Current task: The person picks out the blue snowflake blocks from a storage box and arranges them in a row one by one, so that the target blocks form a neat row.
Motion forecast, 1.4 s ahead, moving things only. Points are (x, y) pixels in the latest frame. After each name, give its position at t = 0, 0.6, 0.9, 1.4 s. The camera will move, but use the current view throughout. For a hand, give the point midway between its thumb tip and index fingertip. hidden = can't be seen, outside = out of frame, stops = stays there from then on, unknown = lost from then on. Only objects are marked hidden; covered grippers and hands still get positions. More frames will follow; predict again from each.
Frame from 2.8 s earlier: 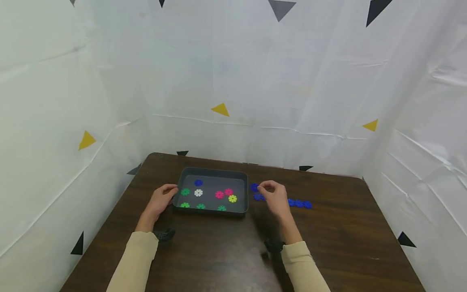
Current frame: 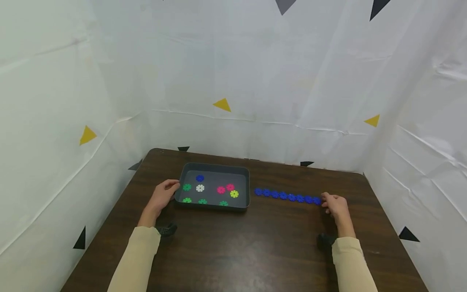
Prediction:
right hand: (318, 195) (290, 184) (268, 177) (241, 175)

